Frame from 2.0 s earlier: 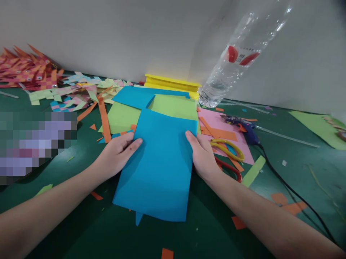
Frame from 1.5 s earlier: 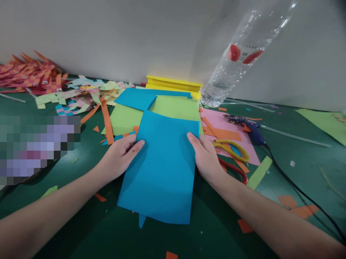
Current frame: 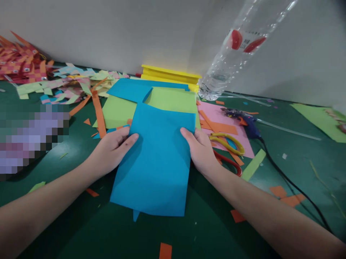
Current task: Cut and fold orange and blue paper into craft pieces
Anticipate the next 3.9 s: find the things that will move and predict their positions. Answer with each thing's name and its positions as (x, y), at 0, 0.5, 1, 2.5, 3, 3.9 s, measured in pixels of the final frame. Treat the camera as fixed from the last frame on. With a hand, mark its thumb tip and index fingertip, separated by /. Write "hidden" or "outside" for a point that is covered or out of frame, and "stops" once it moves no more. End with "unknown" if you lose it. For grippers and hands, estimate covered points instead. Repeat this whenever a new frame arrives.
blue rectangular paper sheet: (156, 158) (155, 157) (154, 157) (151, 147) stops
left hand: (138, 136)/(125, 147) (138, 135)/(127, 147) (137, 133)/(127, 145) (132, 128)/(129, 140) stops
right hand: (181, 127)/(175, 131) (184, 124)/(176, 128) (184, 124)/(174, 127) (180, 128)/(187, 143) (179, 129)/(188, 143) (179, 128)/(184, 142)

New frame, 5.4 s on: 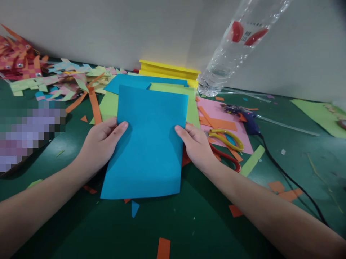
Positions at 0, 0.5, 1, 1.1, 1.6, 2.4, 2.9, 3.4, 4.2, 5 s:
left hand: (128, 124)/(129, 133) (127, 123)/(128, 132) (128, 123)/(128, 132) (128, 124)/(129, 133) (127, 124)/(128, 133) (128, 124)/(132, 128) (128, 124)/(133, 126) (127, 124)/(131, 128) (127, 124)/(132, 129) (128, 124)/(129, 134)
right hand: (176, 126)/(188, 140) (175, 126)/(187, 140) (172, 130)/(176, 140) (171, 130)/(176, 140) (172, 129)/(187, 141) (172, 128)/(180, 140) stops

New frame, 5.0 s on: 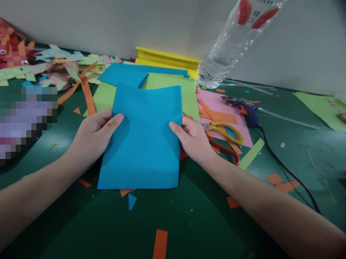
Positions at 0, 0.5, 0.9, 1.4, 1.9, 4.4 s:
blue rectangular paper sheet: (144, 136) (144, 136) (144, 137) (144, 135) (144, 134) (136, 113)
left hand: (123, 116)/(124, 126) (123, 117)/(122, 127) (123, 116)/(124, 125) (123, 117)/(125, 125) (124, 116)/(126, 125) (112, 110)/(116, 114)
right hand: (169, 123)/(176, 133) (169, 123)/(177, 134) (169, 123)/(178, 135) (170, 121)/(185, 133) (170, 120)/(185, 132) (169, 120)/(167, 128)

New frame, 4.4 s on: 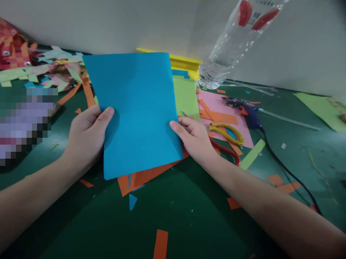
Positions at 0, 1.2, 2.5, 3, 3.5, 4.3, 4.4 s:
blue rectangular paper sheet: (137, 114) (131, 105) (129, 105) (140, 117) (142, 120) (147, 127) (147, 127)
left hand: (113, 111)/(118, 115) (105, 107)/(111, 109) (104, 106)/(109, 108) unknown
right hand: (170, 121)/(168, 129) (169, 122)/(169, 132) (169, 123)/(167, 131) (172, 120)/(178, 134) stops

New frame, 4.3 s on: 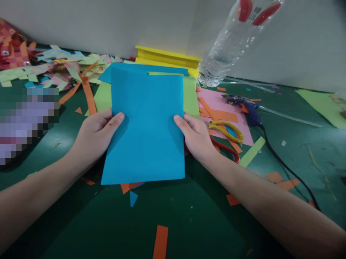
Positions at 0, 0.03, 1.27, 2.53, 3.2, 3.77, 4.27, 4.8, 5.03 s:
left hand: (124, 115)/(126, 125) (124, 115)/(126, 125) (123, 116)/(126, 125) (126, 116)/(131, 120) (118, 113)/(124, 120) (125, 115)/(131, 117) (126, 116)/(131, 118) (127, 117)/(129, 124) unknown

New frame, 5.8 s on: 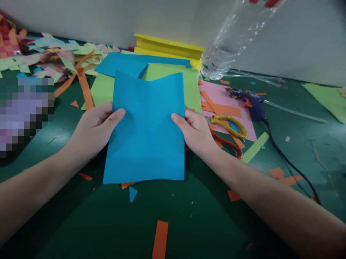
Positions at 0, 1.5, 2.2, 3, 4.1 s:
blue rectangular paper sheet: (146, 126) (148, 130) (151, 137) (130, 147) (115, 143)
left hand: (125, 110)/(128, 118) (125, 110)/(128, 119) (128, 113)/(125, 127) (121, 117)/(114, 111) (153, 165)/(166, 143)
right hand: (171, 114)/(181, 127) (179, 105)/(177, 122) (185, 103)/(178, 117) (184, 103)/(182, 124) (214, 138)/(213, 122)

